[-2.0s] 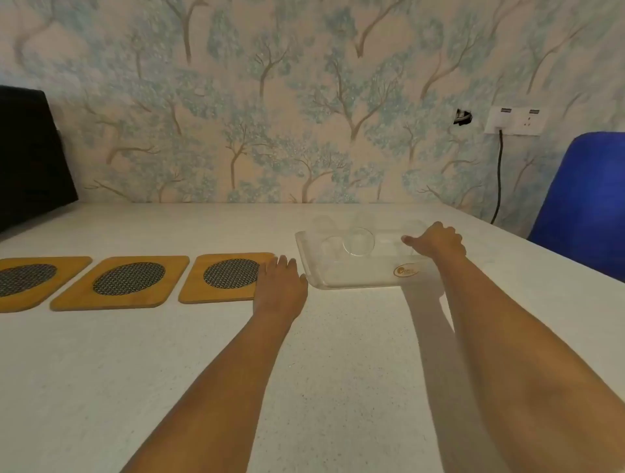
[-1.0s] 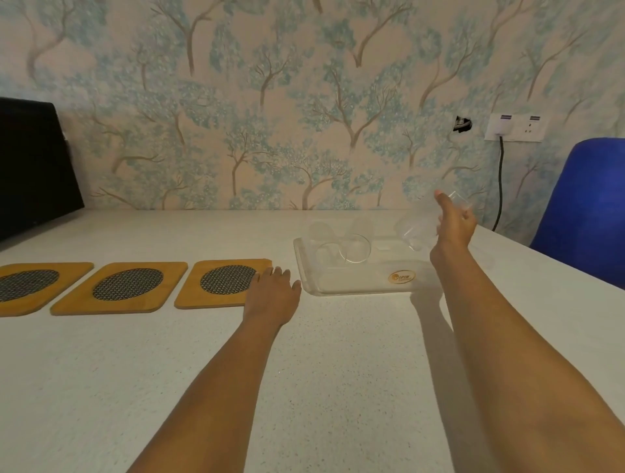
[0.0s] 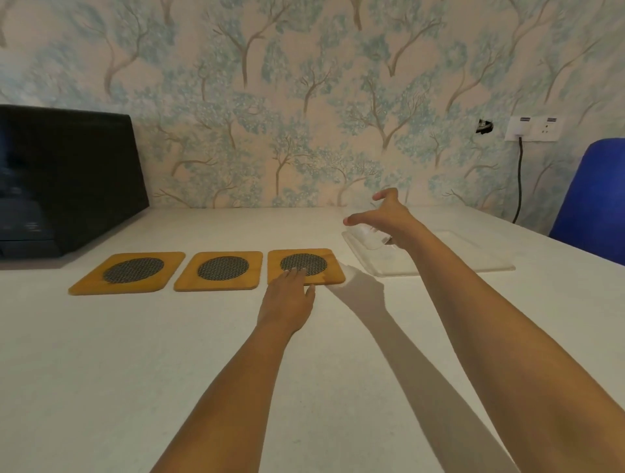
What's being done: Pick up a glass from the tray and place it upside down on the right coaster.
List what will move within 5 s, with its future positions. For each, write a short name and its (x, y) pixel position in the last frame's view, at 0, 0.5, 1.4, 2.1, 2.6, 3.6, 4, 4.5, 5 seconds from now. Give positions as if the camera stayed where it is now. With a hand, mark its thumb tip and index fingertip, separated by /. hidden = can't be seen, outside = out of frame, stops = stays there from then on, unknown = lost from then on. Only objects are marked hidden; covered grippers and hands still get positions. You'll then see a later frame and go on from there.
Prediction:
clear drinking glass: (370, 223) (329, 214) (307, 219) (300, 232) (298, 235) (298, 236) (298, 236) (298, 236) (297, 242)
left hand: (311, 282)/(302, 264) (305, 283)/(298, 266) (327, 220)/(291, 210) (321, 228)/(286, 218) (319, 232)/(284, 223) (316, 238)/(282, 227) (317, 239)/(282, 227) (316, 240)/(276, 226) (358, 258)/(351, 234)
right hand: (345, 218)/(373, 199) (317, 211)/(346, 181) (337, 207)/(348, 200) (355, 266)/(353, 270) (356, 265)/(353, 267) (354, 267)/(352, 271) (353, 270)/(352, 270) (352, 267)/(352, 269) (375, 227)/(372, 220)

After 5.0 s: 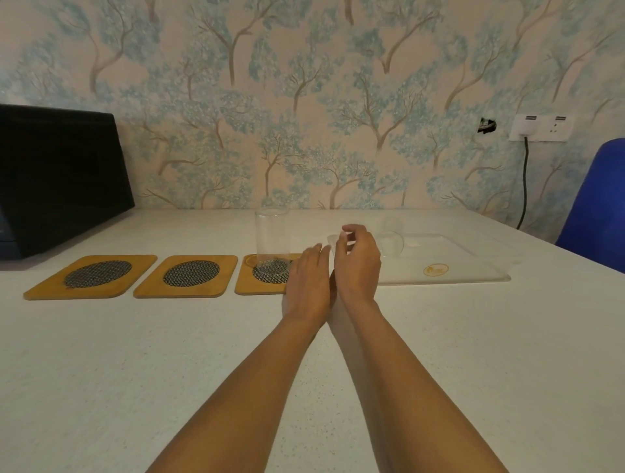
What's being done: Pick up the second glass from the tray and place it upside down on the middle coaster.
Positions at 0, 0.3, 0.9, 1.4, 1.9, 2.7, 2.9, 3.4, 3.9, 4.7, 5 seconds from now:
clear drinking glass: (391, 237) (390, 239) (388, 242) (400, 232) (408, 209) (291, 219) (263, 220) (193, 235) (184, 229) (184, 241) (184, 247)
left hand: (331, 266)/(325, 240) (337, 270)/(328, 260) (340, 273)/(331, 268) (341, 273)/(331, 267) (339, 278)/(330, 265) (258, 297)/(253, 284) (242, 299)/(240, 282) (178, 299)/(174, 278) (175, 298)/(171, 286) (171, 295)/(169, 287) (168, 292)/(169, 286)
right hand: (347, 232)/(346, 225) (382, 219)/(389, 216) (375, 225)/(400, 236) (387, 213)/(417, 216) (434, 182)/(418, 204) (286, 186)/(302, 199) (238, 189)/(274, 196) (165, 241)/(195, 230) (165, 235)/(193, 190) (151, 227)/(199, 203) (148, 229)/(203, 207)

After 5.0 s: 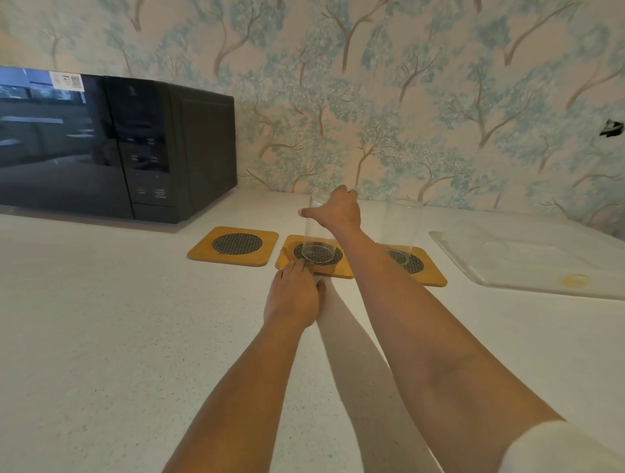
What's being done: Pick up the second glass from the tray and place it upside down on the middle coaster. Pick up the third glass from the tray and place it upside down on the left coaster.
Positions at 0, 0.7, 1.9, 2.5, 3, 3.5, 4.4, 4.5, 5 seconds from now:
clear drinking glass: (486, 241) (486, 241) (486, 241) (486, 241) (486, 241) (488, 244) (528, 217) (514, 213) (417, 213)
left hand: (318, 269)/(309, 263) (322, 273)/(310, 260) (324, 273)/(318, 251) (440, 275)/(433, 255) (458, 266)/(450, 258) (453, 271)/(445, 260) (450, 271)/(443, 270) (441, 273)/(435, 268) (370, 280)/(361, 264)
right hand: (296, 208)/(337, 192) (310, 228)/(339, 205) (351, 225)/(360, 219) (501, 197)/(501, 196) (483, 222)/(495, 222) (472, 230)/(478, 240) (512, 196)/(502, 207) (502, 194)/(498, 203) (412, 179)/(426, 187)

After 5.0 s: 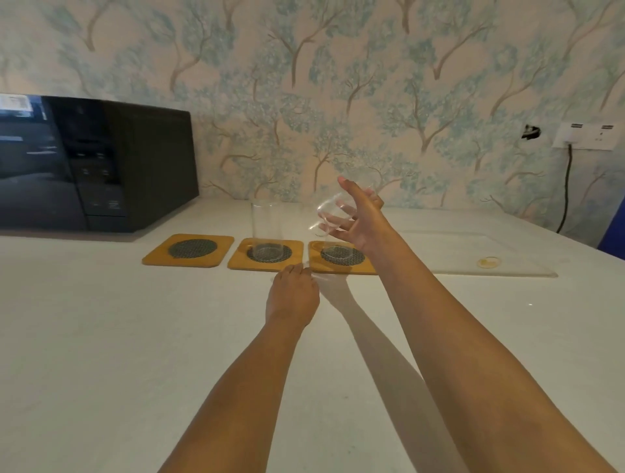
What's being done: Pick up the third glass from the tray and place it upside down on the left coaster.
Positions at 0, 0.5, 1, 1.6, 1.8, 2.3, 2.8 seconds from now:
clear drinking glass: (342, 209) (233, 208) (201, 196) (187, 207) (187, 211) (187, 221) (186, 222)
left hand: (311, 271)/(306, 259) (210, 273)/(209, 268) (178, 267)/(172, 261) (172, 264)/(160, 254) stops
right hand: (335, 180)/(354, 187) (230, 183)/(243, 194) (183, 198)/(214, 192) (171, 201)/(208, 177) (174, 204)/(211, 181) (167, 207)/(202, 187) (167, 212)/(205, 186)

